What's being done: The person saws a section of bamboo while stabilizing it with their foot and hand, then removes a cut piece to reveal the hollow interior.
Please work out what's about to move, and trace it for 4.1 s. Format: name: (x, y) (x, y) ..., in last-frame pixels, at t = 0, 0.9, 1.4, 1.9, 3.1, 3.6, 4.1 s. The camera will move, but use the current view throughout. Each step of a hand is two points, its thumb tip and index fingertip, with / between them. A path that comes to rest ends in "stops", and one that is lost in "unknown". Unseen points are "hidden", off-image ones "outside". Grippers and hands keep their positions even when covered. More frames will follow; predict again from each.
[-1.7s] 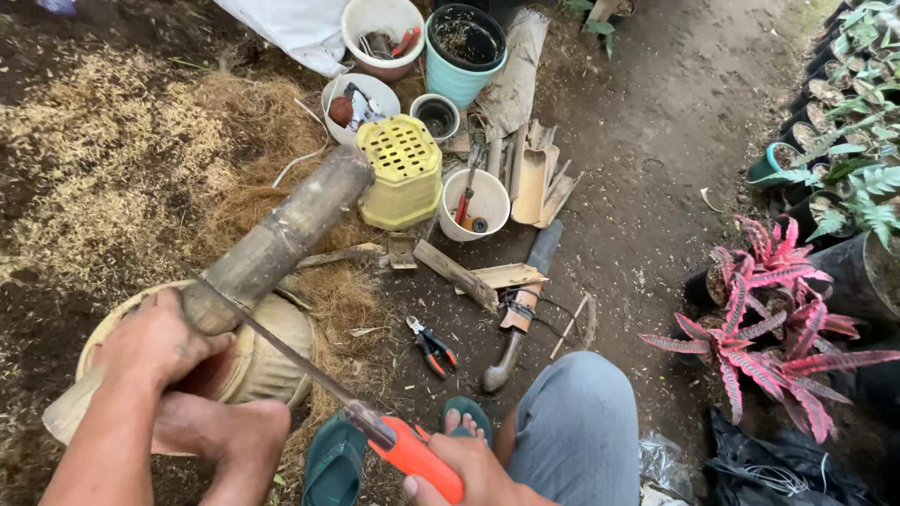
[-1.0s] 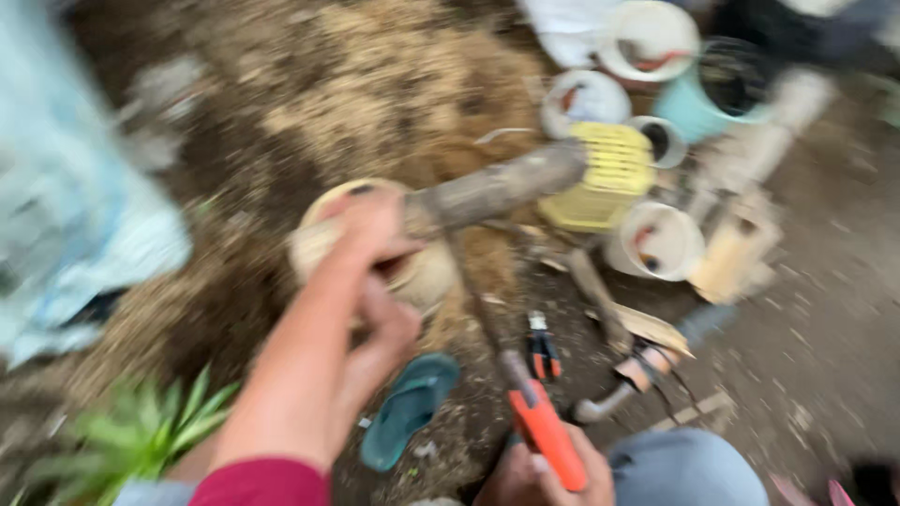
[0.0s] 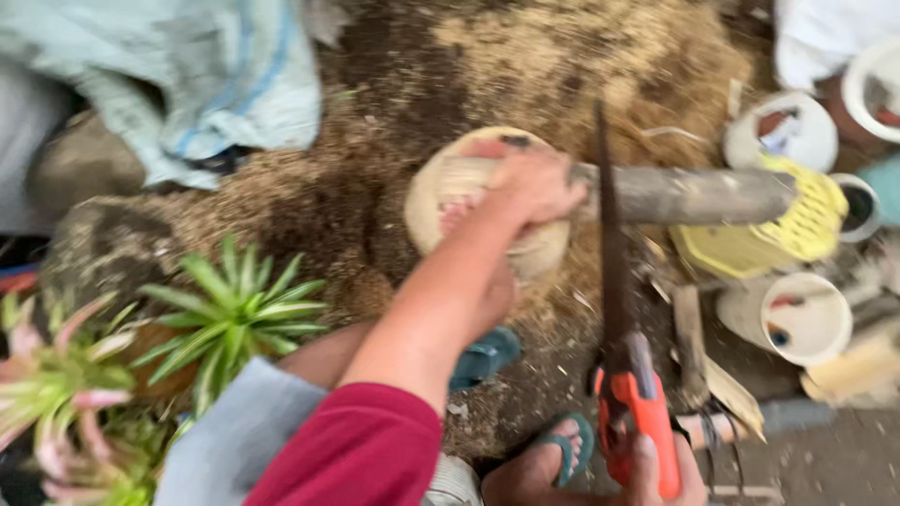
hand saw with orange handle: (619, 316) (607, 328) (610, 304) (607, 331) (611, 240) (614, 245) (613, 218)
pale hollow bamboo section: (506, 186) (498, 189) (498, 187) (492, 185) (495, 192) (495, 195) (486, 185)
left hand: (580, 193)/(554, 180) (576, 168)/(547, 169) (577, 169)/(549, 170) (568, 170)/(534, 187) (565, 169)/(530, 192) (570, 172)/(536, 186) (558, 169)/(534, 172)
right hand: (641, 424)/(637, 414) (624, 442)/(623, 435) (615, 410)/(622, 397) (617, 436)/(623, 420) (600, 345)/(609, 360) (611, 351)/(615, 366) (597, 329)/(610, 341)

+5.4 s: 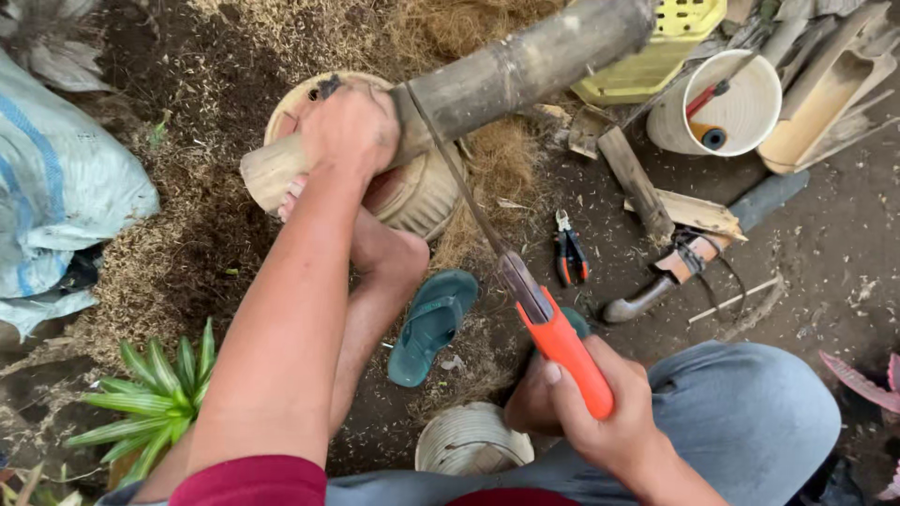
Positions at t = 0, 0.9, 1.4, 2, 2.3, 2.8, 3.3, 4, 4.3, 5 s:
hand saw with orange handle: (495, 242) (485, 228) (484, 182) (624, 58) (576, 100) (572, 153) stops
pale hollow bamboo section: (318, 152) (326, 155) (336, 144) (340, 52) (232, 1) (374, 100) (528, 177) (607, 274) (613, 265) (661, 247)
dark gray bamboo section: (532, 65) (544, 68) (543, 96) (517, 119) (513, 199) stops
left hand: (377, 90)/(365, 110) (374, 88)/(365, 113) (418, 177)/(391, 87) (408, 74)/(422, 24) (334, 50)/outside (436, 177)/(342, 39) (519, 234)/(566, 149) (661, 282)/(635, 169) (653, 248)/(590, 165) (556, 275)/(594, 215)
right hand: (539, 351)/(545, 336) (521, 335)/(537, 332) (534, 277)/(534, 292) (618, 190)/(640, 187) (579, 186)/(609, 160) (579, 213)/(602, 198) (626, 260)/(638, 232) (673, 270)/(675, 233) (585, 320)/(669, 235) (634, 264)/(710, 224)

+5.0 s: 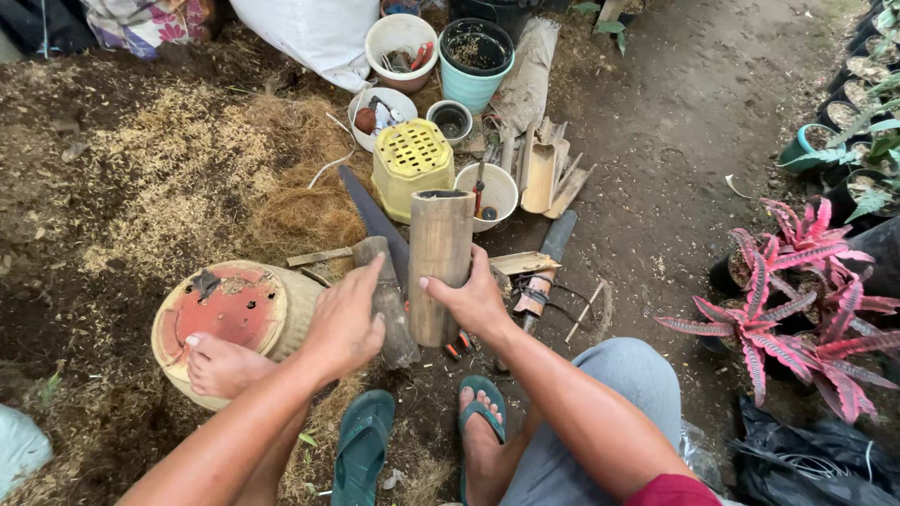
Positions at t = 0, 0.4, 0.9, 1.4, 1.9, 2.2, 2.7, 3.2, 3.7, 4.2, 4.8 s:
pale hollow bamboo section: (440, 267) (433, 268) (431, 256) (443, 244) (551, 196) (441, 231) (185, 250) (203, 252) (251, 256) (296, 260) (335, 267)
dark gray bamboo section: (390, 302) (390, 302) (390, 302) (390, 302) (390, 302) (390, 302) (390, 302) (389, 263) (426, 267) (588, 247) (624, 387)
left hand: (376, 310)/(381, 264) (383, 305)/(361, 311) (362, 327)/(338, 296) outside/(567, 495) outside (411, 310)/(378, 269) (221, 225)/(120, 215) (243, 237)/(149, 220) (295, 245)/(203, 206) (337, 264)/(267, 224) (369, 284)/(313, 232)
right hand: (424, 282)/(464, 243) (419, 283)/(457, 242) (422, 271)/(444, 238) (442, 253)/(450, 226) (544, 228)/(561, 195) (437, 279)/(447, 223) (361, 296)/(403, 262) (425, 276)/(389, 279) (452, 289)/(415, 277) (589, 284)/(594, 256) (585, 381)/(631, 371)

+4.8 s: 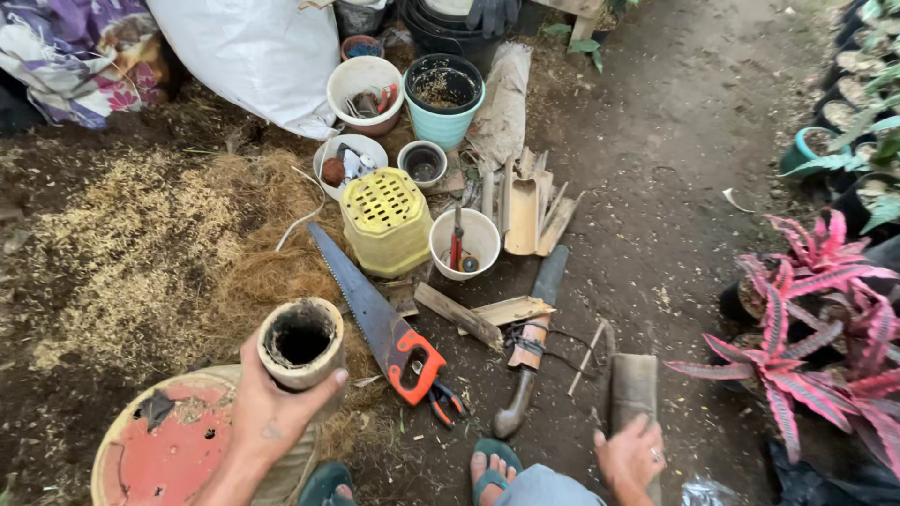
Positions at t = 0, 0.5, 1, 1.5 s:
pale hollow bamboo section: (304, 357) (334, 323) (360, 316) (418, 338)
dark gray bamboo section: (634, 422) (667, 407) stops
machete in sheath: (532, 342) (534, 326) (558, 327) (554, 337)
left hand: (342, 373)/(278, 320) (369, 346)/(316, 297) (388, 348)/(335, 284) (427, 380)/(389, 294)
right hand: (591, 429)/(638, 414) (512, 376)/(543, 379) (567, 374)/(569, 371) (665, 361)/(646, 343)

